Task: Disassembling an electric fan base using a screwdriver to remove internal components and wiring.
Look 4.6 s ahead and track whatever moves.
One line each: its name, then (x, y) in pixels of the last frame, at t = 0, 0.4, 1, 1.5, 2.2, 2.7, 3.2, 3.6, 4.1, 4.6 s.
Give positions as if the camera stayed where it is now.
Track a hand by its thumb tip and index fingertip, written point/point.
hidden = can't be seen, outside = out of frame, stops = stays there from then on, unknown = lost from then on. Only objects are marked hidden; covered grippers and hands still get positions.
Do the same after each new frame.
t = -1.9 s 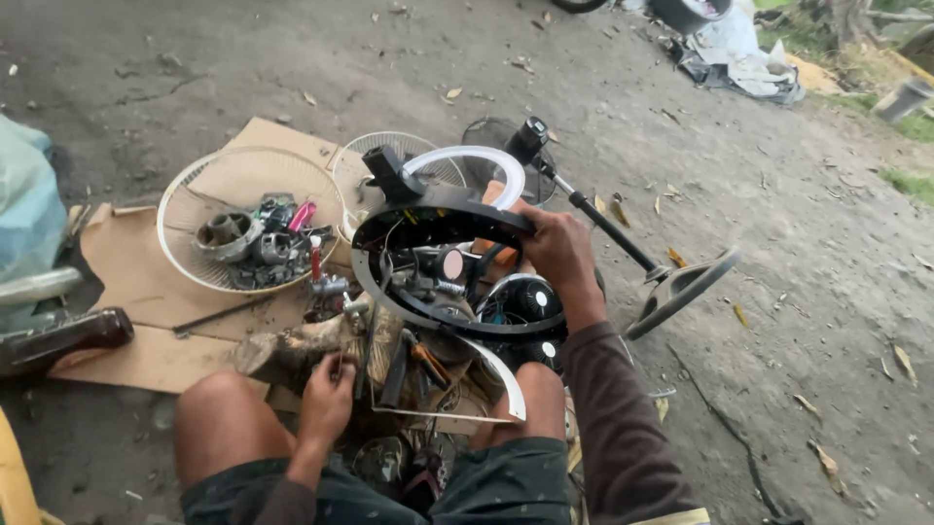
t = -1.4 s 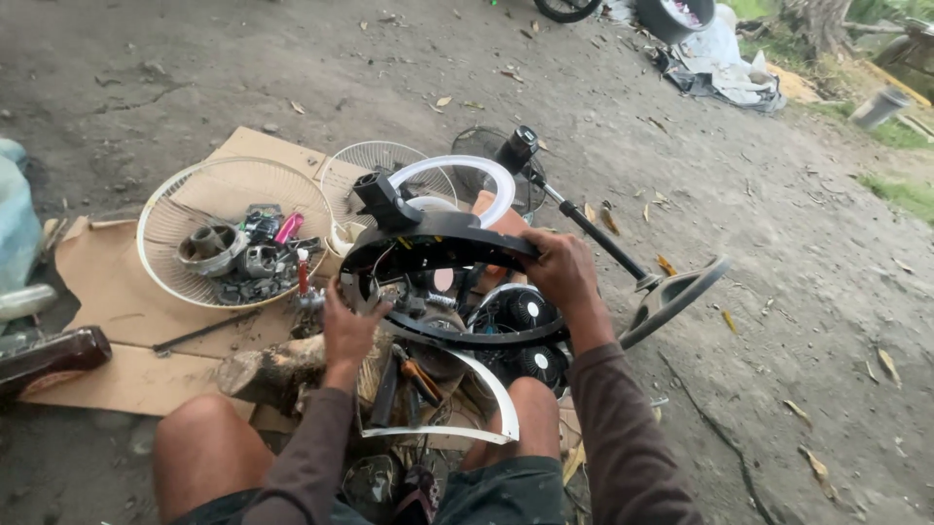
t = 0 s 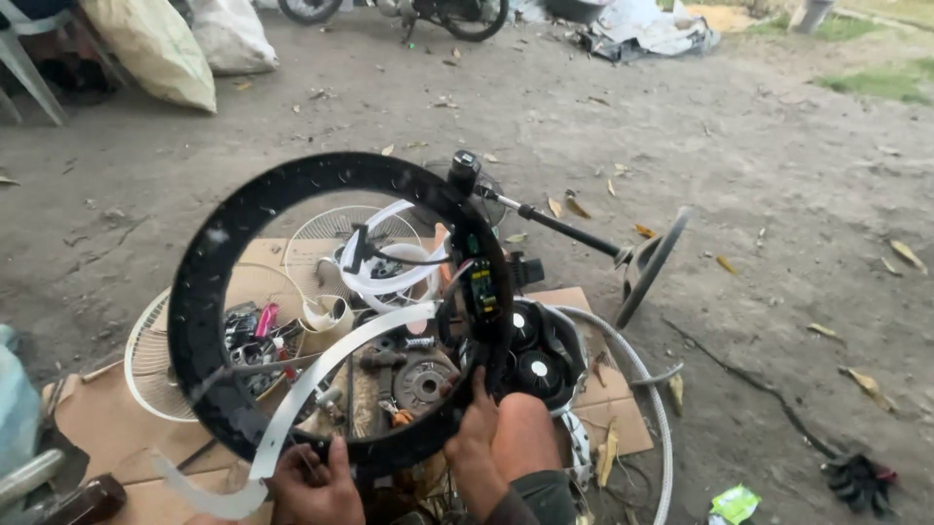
black plastic ring housing: (339, 312) (335, 300) (305, 316) (360, 308) (407, 283) (398, 282) (416, 278) (410, 285) (397, 290) (363, 322)
curved white LED strips: (299, 391) (337, 385) (265, 361) (294, 326) (329, 306) (325, 305) (340, 292) (343, 299) (329, 313) (296, 374)
orange-handled pliers: (397, 414) (397, 414) (397, 414) (397, 414) (397, 414) (397, 414) (399, 429) (383, 443) (365, 437) (356, 447)
small metal blade tool: (309, 467) hidden hidden hidden hidden (351, 422) stops
left hand: (335, 442)/(306, 456) (352, 473)/(333, 472) (222, 433)/(226, 437) (261, 380)/(223, 386) (373, 423)/(345, 405) (439, 450)/(417, 429) (410, 452)/(394, 437) (367, 455)/(382, 455) (349, 446)/(379, 450) (364, 457)/(378, 441)
right hand: (484, 372)/(465, 372) (475, 376)/(452, 376) (505, 356)/(482, 369) (463, 394)/(455, 399) (465, 371)/(488, 384) (462, 381)/(471, 381) (469, 380)/(476, 378) (465, 387)/(456, 382) (461, 400)/(459, 390) (449, 411)/(445, 403)

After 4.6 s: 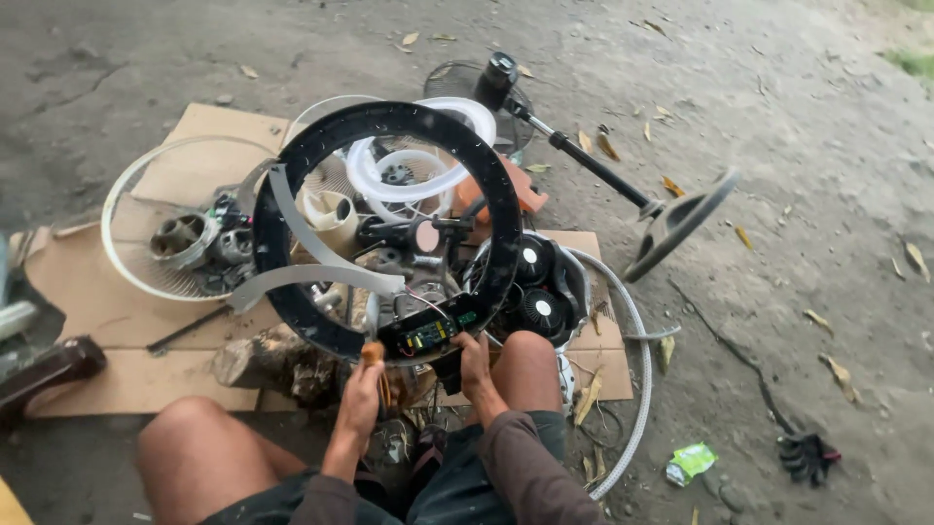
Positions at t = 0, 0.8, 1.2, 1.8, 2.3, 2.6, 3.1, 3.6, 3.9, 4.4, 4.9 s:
black plastic ring housing: (387, 232) (385, 247) (379, 246) (378, 248) (381, 250) (391, 256) (384, 285) stops
curved white LED strips: (309, 273) (313, 293) (313, 299) (315, 301) (317, 300) (326, 299) (318, 309) (318, 314) (321, 312) (329, 308) (327, 308)
orange-handled pliers: (374, 359) (387, 352) (387, 351) (386, 352) (387, 352) (395, 353) (398, 363) (401, 366) (403, 366) stops
left hand: (376, 368)/(389, 355) (391, 386)/(403, 376) (390, 381)/(400, 373) (389, 383)/(401, 377) (399, 373)/(381, 363) (409, 368)/(407, 376) (404, 385)/(398, 384) (404, 389)/(398, 386) (410, 384)/(399, 387) (421, 380)/(418, 391) (402, 395)/(405, 395)
right hand: (460, 339)/(457, 330) (448, 343)/(464, 325) (445, 340)/(469, 322) (458, 344)/(455, 334) (460, 344)/(455, 333) (460, 343)/(457, 329) (451, 347)/(477, 345) (425, 343)/(427, 339) (426, 344)/(424, 336) (438, 335)/(436, 330) (439, 337)/(435, 331)

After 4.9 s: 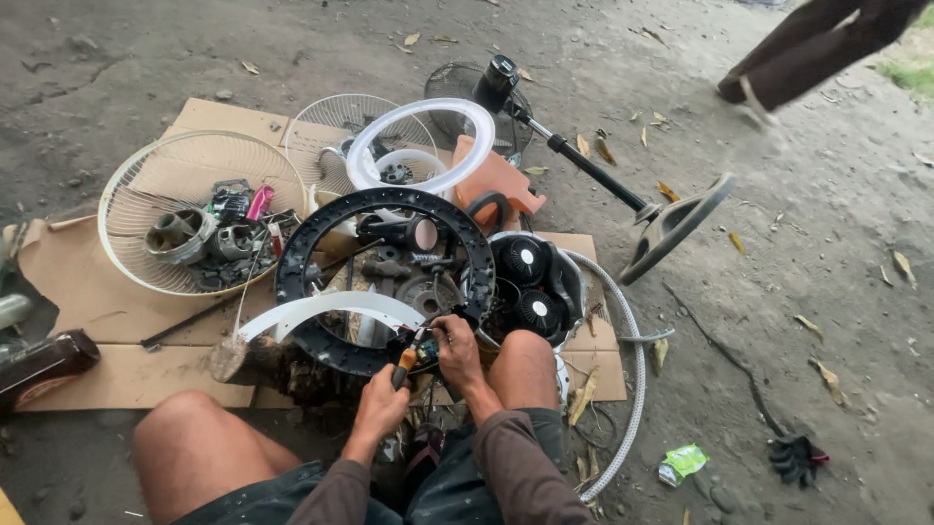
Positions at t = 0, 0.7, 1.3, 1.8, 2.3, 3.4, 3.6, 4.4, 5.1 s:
black plastic ring housing: (385, 281) (384, 281) (384, 281) (382, 280) (385, 284) (385, 283) (385, 285) (387, 289) (402, 292)
curved white LED strips: (327, 302) (325, 304) (326, 304) (324, 304) (329, 306) (373, 247) (372, 250) (360, 266) (352, 233)
orange-handled pliers: (407, 359) (410, 362) (412, 360) (412, 358) (414, 360) (406, 360) (404, 362) (371, 354) (341, 343)
left hand: (401, 390)/(404, 389) (403, 398)/(416, 392) (404, 395)/(416, 388) (405, 394)/(419, 385) (421, 384)/(395, 362) (402, 370)/(390, 362) (399, 372)/(391, 371) (383, 368)/(375, 351) (356, 347)/(360, 348)
right hand: (438, 332)/(434, 326) (438, 332)/(433, 327) (438, 333)/(433, 327) (437, 334)/(432, 328) (433, 324)/(422, 321) (439, 318)/(428, 319) (437, 316)/(426, 320) (454, 316)/(448, 317) (435, 329)/(423, 329)

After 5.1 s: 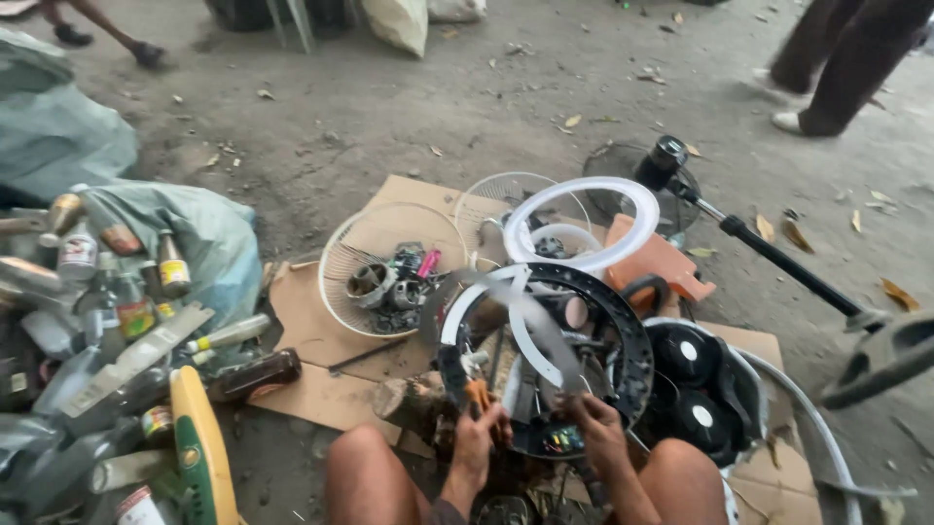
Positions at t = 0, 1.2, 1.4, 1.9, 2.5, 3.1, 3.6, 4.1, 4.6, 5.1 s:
black plastic ring housing: (544, 359) (531, 343) (536, 345) (522, 346) (532, 347) stops
curved white LED strips: (504, 295) (460, 329) (465, 322) (492, 306) (515, 291) (507, 315) (501, 325) stops
orange-handled pliers: (482, 400) (450, 408) (447, 407) (435, 393) (501, 442) (537, 437) (530, 425) (534, 427) stops
left hand: (495, 407)/(499, 409) (477, 418)/(472, 393) (468, 414)/(467, 393) (457, 395)/(450, 387) (496, 469)/(501, 457) (522, 471)/(532, 439) (536, 466)/(527, 455) (522, 465)/(529, 440) (528, 450)/(532, 444) (527, 445)/(522, 426)
right hand: (575, 403)/(562, 401) (511, 412)/(523, 367) (532, 394)/(557, 361) (631, 390)/(614, 389) (600, 385)/(592, 378) (584, 388)/(578, 389) (583, 389)/(577, 391) stops

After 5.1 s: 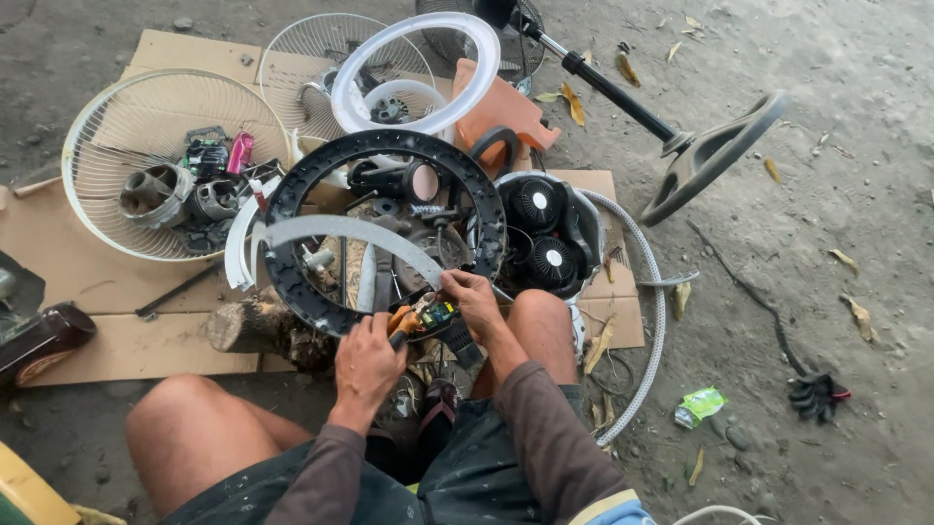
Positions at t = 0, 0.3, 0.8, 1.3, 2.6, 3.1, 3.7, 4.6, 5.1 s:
curved white LED strips: (340, 225) (341, 232) (343, 232) (362, 197) (472, 79) (515, 49) (416, 98) (387, 129) (366, 143)
orange-handled pliers: (406, 322) (408, 325) (413, 329) (412, 351) (393, 347) (367, 320) (337, 303) (392, 311) (405, 313)
left hand: (398, 338)/(389, 321) (404, 344)/(393, 332) (417, 349)/(413, 347) (409, 368)/(407, 355) (387, 371)/(378, 377) (373, 342)/(353, 336) (350, 326)/(340, 308) (392, 351)/(390, 326) (402, 355)/(401, 321)
right hand: (441, 273)/(434, 278) (442, 275)/(437, 279) (443, 273)/(436, 278) (472, 261)/(468, 264) (531, 248)/(524, 242) (551, 216)/(550, 214) (490, 244)/(494, 236) (446, 290)/(450, 287) (436, 296)/(444, 298)

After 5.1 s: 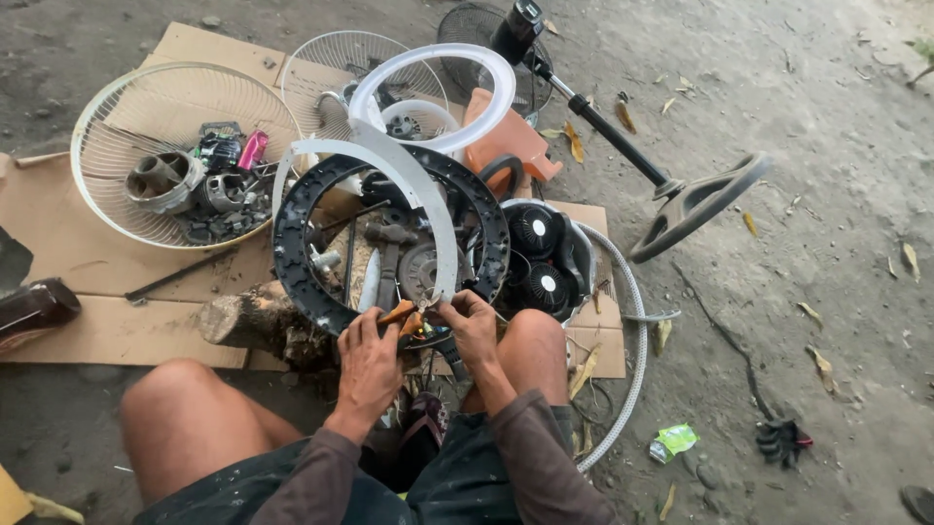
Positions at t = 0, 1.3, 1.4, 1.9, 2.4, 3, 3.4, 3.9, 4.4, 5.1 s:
curved white LED strips: (387, 153) (347, 230) (345, 228) (342, 233) (338, 227) (336, 226) (336, 226) (334, 229) (328, 230) (336, 233)
orange-handled pliers: (403, 318) (396, 307) (386, 307) (405, 320) (404, 323) (405, 323) (403, 323) (378, 308) (347, 296) (390, 312)
left hand: (396, 359)/(398, 325) (385, 344)/(387, 313) (388, 344)/(382, 313) (387, 346)/(397, 329) (383, 355)/(392, 336) (388, 349)/(391, 342) (401, 358)/(398, 339) (392, 328)/(382, 321) (379, 311)/(354, 294) (410, 339)/(410, 325)
right hand: (436, 303)/(443, 306) (448, 300)/(446, 307) (449, 299)/(445, 308) (450, 293)/(443, 312) (432, 308)/(439, 318) (432, 307)/(440, 319) (439, 300)/(436, 313) (440, 301)/(427, 312) (426, 317)/(424, 335) (417, 333)/(421, 354)

